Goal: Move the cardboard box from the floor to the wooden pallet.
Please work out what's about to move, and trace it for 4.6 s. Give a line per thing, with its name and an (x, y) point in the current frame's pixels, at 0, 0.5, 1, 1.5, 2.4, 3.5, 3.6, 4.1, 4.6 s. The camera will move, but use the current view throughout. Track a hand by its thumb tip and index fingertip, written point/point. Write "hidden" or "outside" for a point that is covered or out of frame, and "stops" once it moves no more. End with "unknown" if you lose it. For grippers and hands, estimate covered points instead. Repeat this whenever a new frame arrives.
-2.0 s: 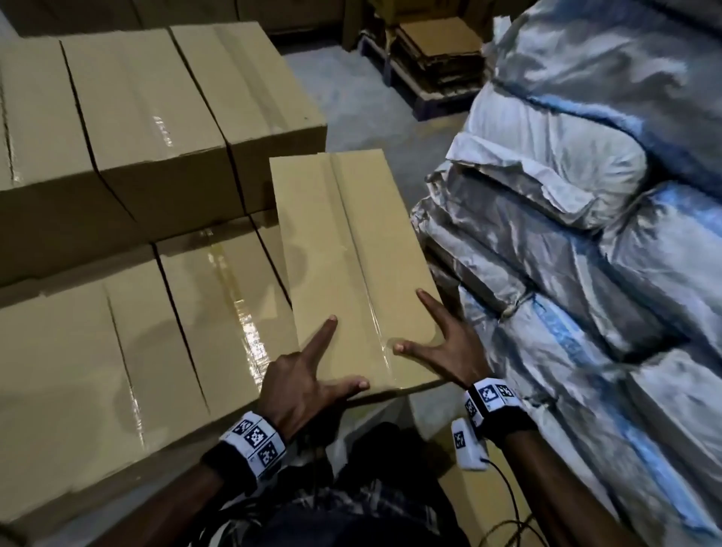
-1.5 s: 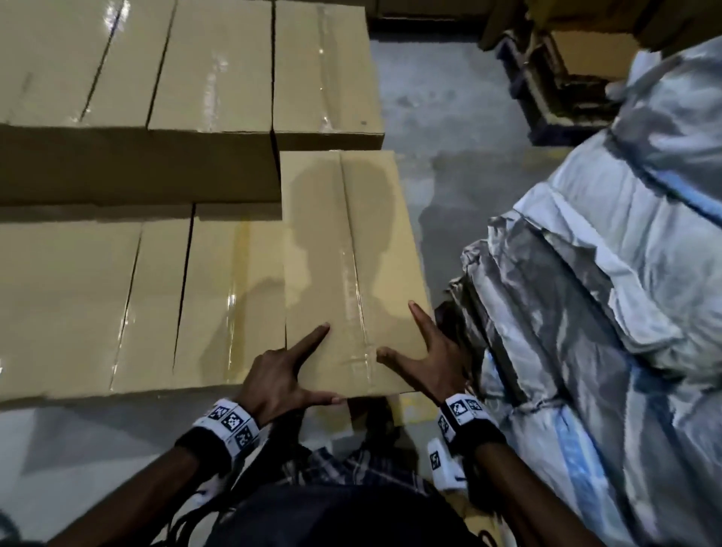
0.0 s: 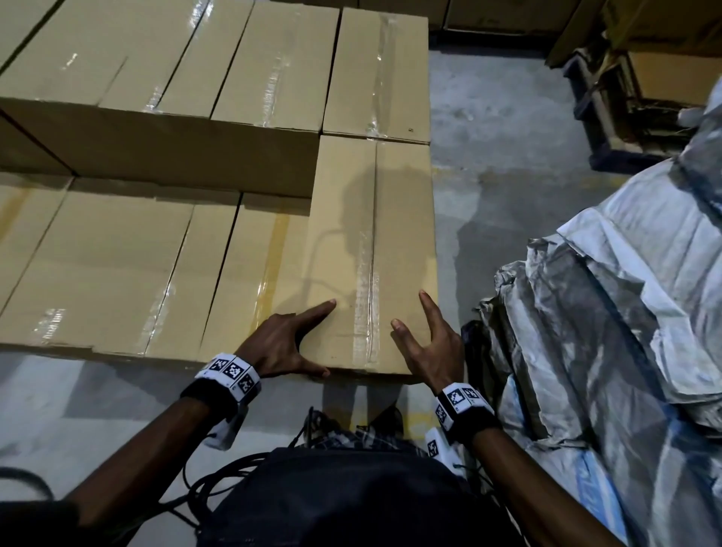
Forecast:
left hand: (329, 375)/(334, 297) (329, 374)/(335, 296) (327, 375)/(333, 297) (311, 378)/(310, 302) (306, 369)/(316, 308) (303, 369)/(319, 315) stops
right hand: (397, 320)/(425, 289) (398, 320)/(426, 290) (397, 324)/(425, 292) (410, 370)/(439, 310) (428, 386)/(415, 323) (424, 384)/(414, 322) stops

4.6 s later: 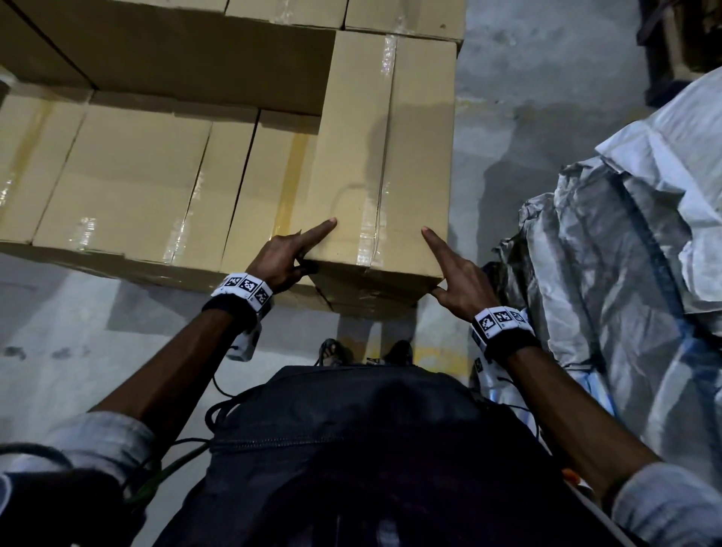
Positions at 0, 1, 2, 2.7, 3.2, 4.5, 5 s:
taped brown cardboard box: (384, 150) (369, 154) (123, 184) hidden hidden hidden hidden
left hand: (314, 269)/(331, 216) (270, 280)/(273, 224) outside outside outside outside outside
right hand: (434, 294)/(425, 227) (440, 296)/(425, 229) outside outside outside outside outside

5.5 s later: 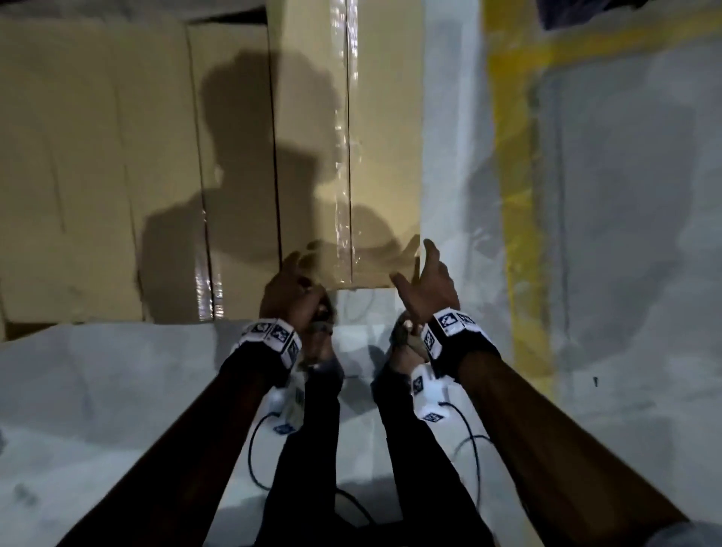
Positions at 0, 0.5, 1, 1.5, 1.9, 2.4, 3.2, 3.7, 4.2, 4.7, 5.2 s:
brown cardboard box with wrinkled clear tape: (349, 135) (349, 148) (364, 140) (395, 132) outside hidden hidden hidden hidden hidden hidden
left hand: (321, 281)/(301, 252) (337, 287)/(312, 260) (363, 241)/(328, 199) (400, 227)/(345, 177) (594, 211)/(457, 19) unknown
right hand: (397, 276)/(429, 242) (398, 255)/(418, 242) (408, 220)/(435, 180) (429, 223)/(467, 171) (673, 238)/outside unknown

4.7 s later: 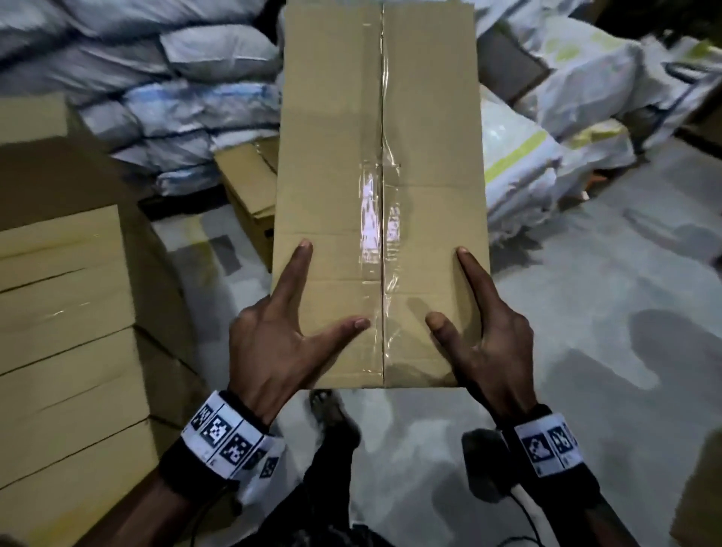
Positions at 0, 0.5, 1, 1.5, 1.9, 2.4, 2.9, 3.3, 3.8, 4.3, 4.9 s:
brown cardboard box with wrinkled clear tape: (381, 192) (238, 55) (129, 43) (78, 74) (20, 110) (18, 136) (18, 140) (17, 138) (12, 148) outside outside
left hand: (365, 317)/(301, 236) (270, 148)/(199, 115) (202, 112)/(129, 101) (156, 111)/(102, 120) (97, 131)/(45, 150) (87, 147)/(35, 173) (88, 145)/(43, 169) (121, 146)/(62, 164) (128, 154)/(61, 165) (105, 160)/(32, 166) (85, 160)/(10, 172)
right hand: (437, 318)/(464, 250) (308, 119)/(312, 88) (219, 76)/(197, 63) (156, 80)/(123, 76) (87, 97)/(57, 100) (76, 117)/(52, 124) (82, 129)/(53, 129) (108, 124)/(73, 125) (132, 143)/(71, 142) (105, 147)/(40, 136) (87, 150)/(18, 138)

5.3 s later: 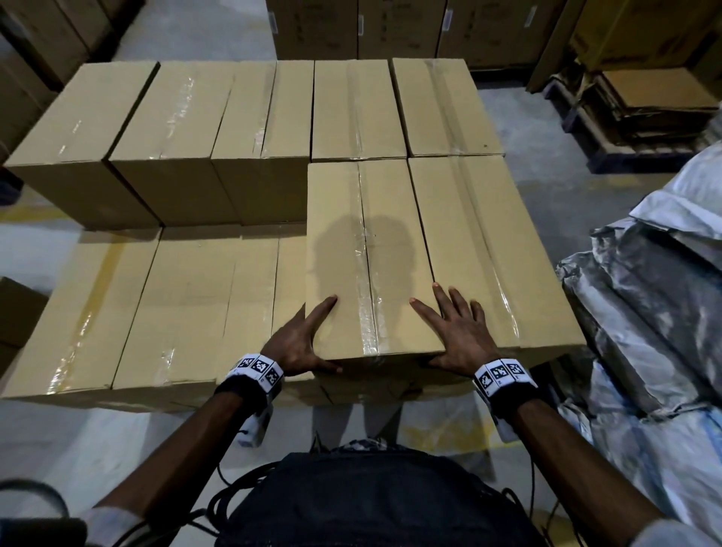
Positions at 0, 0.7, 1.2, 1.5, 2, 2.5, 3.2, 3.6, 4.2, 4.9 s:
left hand: (343, 372)/(335, 294) (333, 374)/(340, 305) (333, 370)/(341, 303) (334, 375)/(340, 307) (332, 373)/(339, 305) (330, 367)/(339, 300) (331, 365)/(336, 296) (407, 365)/(412, 307) (454, 356)/(451, 312) (452, 355)/(450, 314)
right hand: (427, 363)/(415, 295) (432, 367)/(417, 298) (431, 366)/(419, 298) (431, 366)/(417, 300) (432, 364)/(416, 298) (430, 360)/(415, 294) (422, 360)/(413, 293) (507, 302)/(540, 281) (562, 301)/(566, 313) (559, 300)/(564, 314)

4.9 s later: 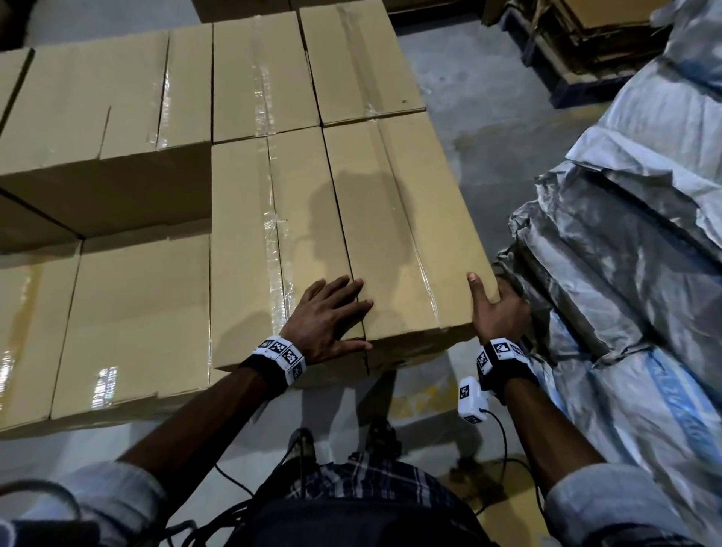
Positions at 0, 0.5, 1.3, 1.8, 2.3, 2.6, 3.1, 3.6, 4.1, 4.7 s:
taped brown cardboard box: (404, 221) (403, 220) (404, 220) (378, 232) hidden hidden hidden hidden hidden hidden
left hand: (370, 344)/(369, 299) (368, 342)/(369, 298) (369, 339)/(368, 295) (282, 354)/(280, 322) outside outside outside outside outside outside
right hand: (476, 269)/(491, 280) (476, 271)/(492, 280) (481, 269)/(491, 274) (354, 287)/(360, 270) outside outside outside outside outside outside

